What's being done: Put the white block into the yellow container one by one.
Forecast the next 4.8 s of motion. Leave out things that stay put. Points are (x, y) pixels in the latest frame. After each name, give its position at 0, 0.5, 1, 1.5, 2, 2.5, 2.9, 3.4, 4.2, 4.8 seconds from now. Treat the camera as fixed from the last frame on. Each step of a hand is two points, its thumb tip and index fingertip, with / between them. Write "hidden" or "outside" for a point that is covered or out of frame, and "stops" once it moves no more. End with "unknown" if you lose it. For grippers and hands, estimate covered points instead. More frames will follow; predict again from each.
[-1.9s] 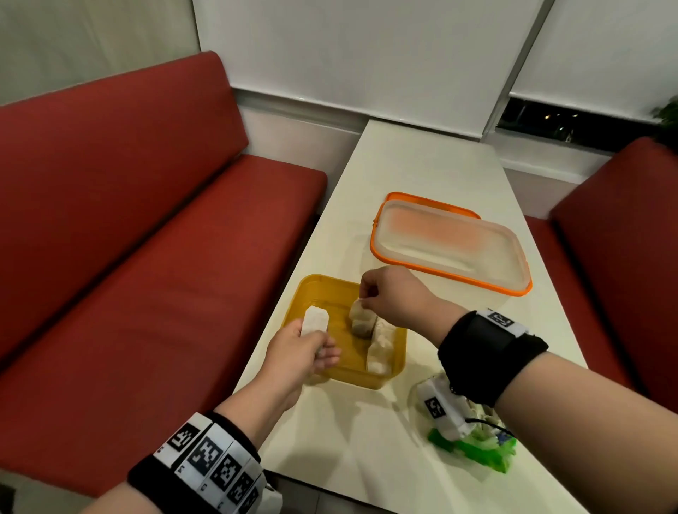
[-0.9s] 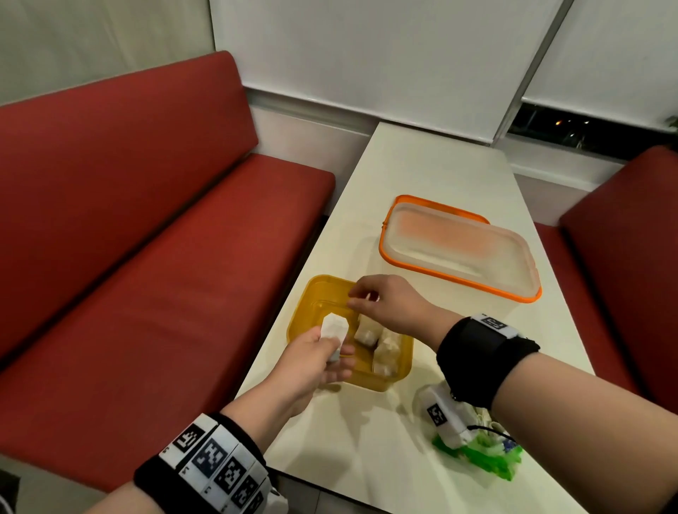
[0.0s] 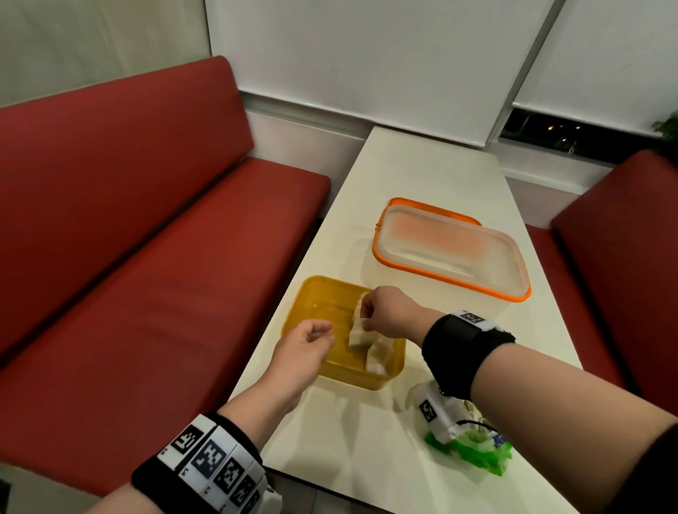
stack of white tea bags: hidden hidden hidden hidden hidden hidden (489, 396) (447, 392) (441, 382) (460, 404)
white tea bag: hidden hidden hidden hidden hidden hidden hidden hidden (509, 388) (467, 386)
left hand: (333, 334)/(336, 323) (328, 334)/(331, 325) (323, 334)/(326, 327) (327, 335)/(327, 329) (383, 344)/(387, 338) (451, 382)/(459, 372) (498, 406)/(507, 397) (457, 402)/(467, 395) (443, 377)/(455, 377) (469, 399)/(482, 400)
right hand: (365, 322)/(363, 322) (361, 316)/(354, 309) (344, 333)/(345, 322) (355, 312)/(351, 300) (505, 398)/(506, 391) (469, 383)/(465, 388) (501, 392)/(503, 400) (493, 407)/(493, 390) (516, 382)/(517, 388) (475, 377)/(480, 367)

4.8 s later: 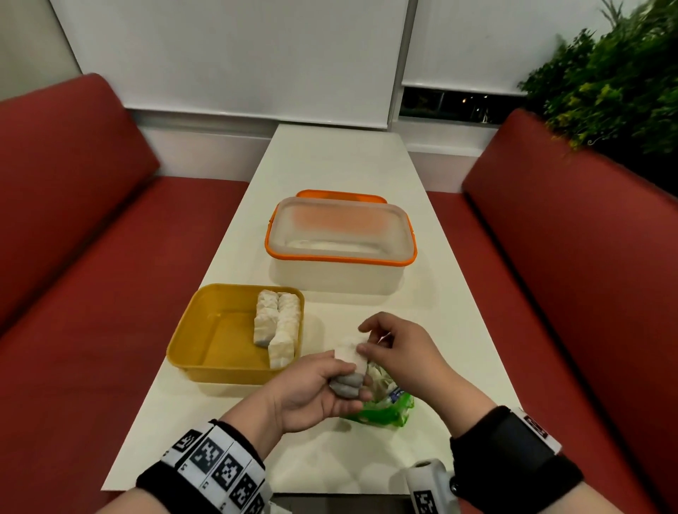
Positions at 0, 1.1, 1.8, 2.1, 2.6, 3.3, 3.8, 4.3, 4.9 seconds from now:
stack of white tea bags: (347, 373) (335, 365) (334, 366) (336, 365) (338, 364) (332, 363) (333, 372) (281, 357) (193, 352)
white tea bag: hidden hidden hidden hidden hidden (386, 347) (342, 352) (280, 340) (252, 321)
left hand: (354, 366)/(366, 364) (343, 369)/(350, 359) (341, 368)/(348, 360) (341, 356)/(347, 356) (342, 361)/(352, 357) (335, 354)/(345, 353) (340, 351)/(354, 356) (284, 342)/(299, 337) (192, 346)/(204, 343)
right hand: (359, 345)/(360, 335) (382, 359)/(387, 369) (385, 365)/(382, 363) (382, 362)/(387, 370) (371, 362)/(376, 371) (393, 347)/(390, 353) (346, 360)/(344, 340) (289, 347)/(287, 346) (255, 302)/(254, 307)

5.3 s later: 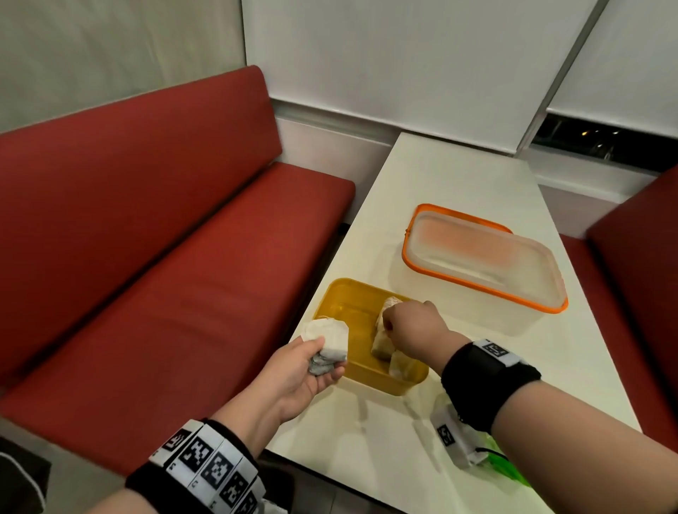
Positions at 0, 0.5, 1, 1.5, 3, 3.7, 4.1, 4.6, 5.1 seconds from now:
stack of white tea bags: (327, 342) (343, 347) (337, 347) (328, 349) (337, 348) (337, 353) (351, 354) (351, 344) (337, 348)
white tea bag: hidden hidden (386, 331) (383, 345) (384, 356) hidden hidden hidden hidden
white tea bag: hidden hidden hidden hidden (387, 325) (379, 351) (383, 359) hidden hidden
left hand: (326, 337)/(336, 335) (347, 342)/(356, 335) (345, 344)/(356, 338) (336, 349)/(344, 342) (351, 350)/(354, 342) (336, 349)/(345, 339) (355, 352)/(355, 340) (358, 340)/(366, 342) (341, 342)/(350, 343)
right hand: (392, 323)/(387, 331) (352, 326)/(355, 318) (394, 319)/(389, 321) (390, 323)/(385, 328) (398, 314)/(392, 316) (389, 328)/(381, 332) (374, 320)/(371, 317) (381, 330)/(383, 331) (386, 340)/(383, 339)

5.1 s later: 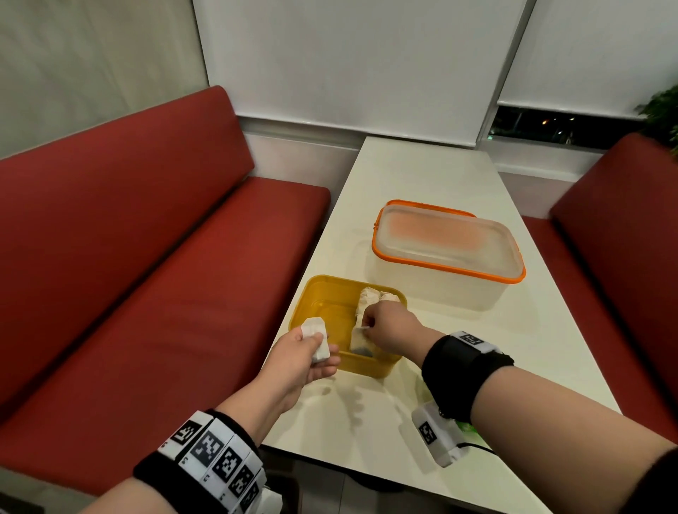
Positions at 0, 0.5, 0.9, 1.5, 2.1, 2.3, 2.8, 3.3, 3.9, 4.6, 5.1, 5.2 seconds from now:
green plastic bag: (464, 426) (464, 426) (464, 426) (464, 426) (464, 426) (464, 426) (530, 387) (524, 387) (506, 387) (495, 395) (509, 399) (513, 405)
stack of white tea bags: (316, 337) (316, 342) (338, 332) (359, 338) (363, 344) stops
left hand: (319, 332)/(328, 332) (321, 337)/(330, 338) (348, 336)/(354, 331) (322, 356)/(322, 348) (331, 354)/(331, 348) (372, 357)/(373, 351) (466, 383)/(457, 360) (458, 409)/(454, 353) (458, 406)/(445, 351) (462, 411)/(448, 359) (468, 367)/(467, 341) (494, 373)/(487, 339)
right hand: (364, 327)/(362, 327) (368, 320)/(366, 317) (344, 322)/(341, 323) (365, 337)/(363, 324) (417, 309)/(418, 311) (507, 356)/(511, 357) (489, 397)/(497, 379) (495, 396)/(508, 371) (502, 385)/(492, 372) (506, 384)/(491, 369) (494, 354)/(492, 358) (493, 352)/(493, 354)

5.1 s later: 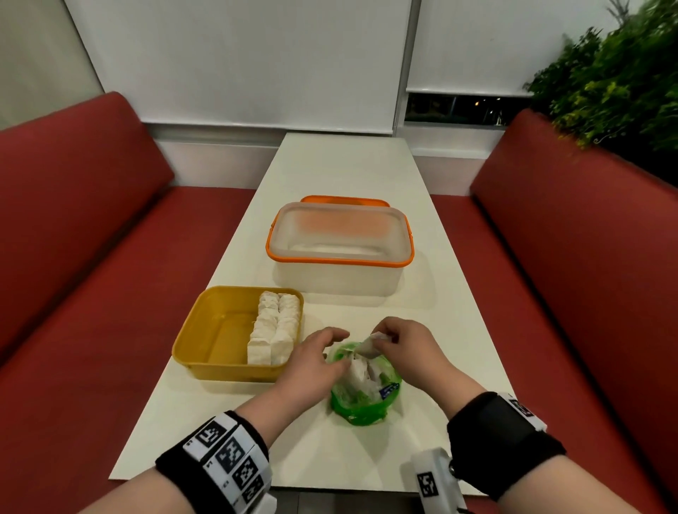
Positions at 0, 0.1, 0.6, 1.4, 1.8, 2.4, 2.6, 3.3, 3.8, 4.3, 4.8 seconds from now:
bunch of white tea bags: (371, 346) (365, 349) (333, 352) (327, 359) (338, 357) (317, 355) (316, 363) (318, 371) (340, 373) (331, 375) (330, 378)
white tea bag: hidden hidden hidden hidden hidden hidden (355, 372) (362, 362) (340, 365) hidden hidden
left hand: (350, 357)/(350, 331) (368, 360)/(365, 327) (340, 339)/(351, 341) (337, 345)/(347, 348) (343, 335)/(356, 343) (325, 345)/(338, 342) (325, 349)/(338, 351) (323, 347)/(330, 348) (342, 330)/(369, 352) (353, 388)/(352, 364) (345, 386)/(346, 366)
right hand: (375, 340)/(372, 344) (369, 339)/(365, 341) (380, 374)/(373, 360) (390, 355)/(379, 355) (370, 344)/(370, 334) (382, 350)/(375, 346) (357, 370)/(365, 363) (371, 349)/(374, 352) (345, 356)/(349, 357) (372, 380)/(379, 388) (383, 365)/(385, 373)

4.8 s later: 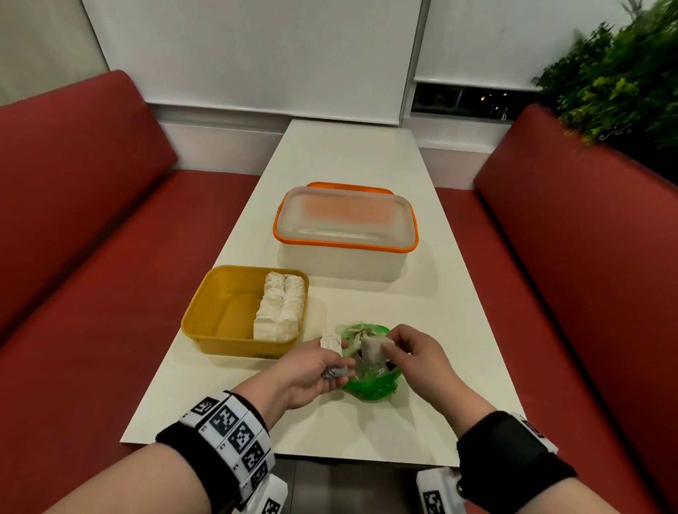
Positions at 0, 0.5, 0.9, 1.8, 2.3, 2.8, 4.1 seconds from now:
bunch of white tea bags: (334, 355) (344, 350) (330, 348) (335, 357) (333, 356) (322, 353) (319, 329)
white tea bag: (374, 350) (360, 364) hidden hidden hidden hidden hidden
white tea bag: hidden hidden hidden (382, 348) (373, 342) (367, 339) (336, 359)
left hand: (348, 363)/(350, 345) (346, 308)/(380, 340) (341, 354)/(351, 338) (345, 357)/(350, 352) (343, 354)/(351, 349) (328, 355)/(335, 343) (340, 350)/(345, 340)
right hand: (386, 344)/(388, 352) (356, 347)/(352, 351) (376, 329)/(374, 331) (390, 343)/(394, 351) (377, 327)/(380, 340) (376, 332)/(380, 338) (337, 338)/(334, 337)

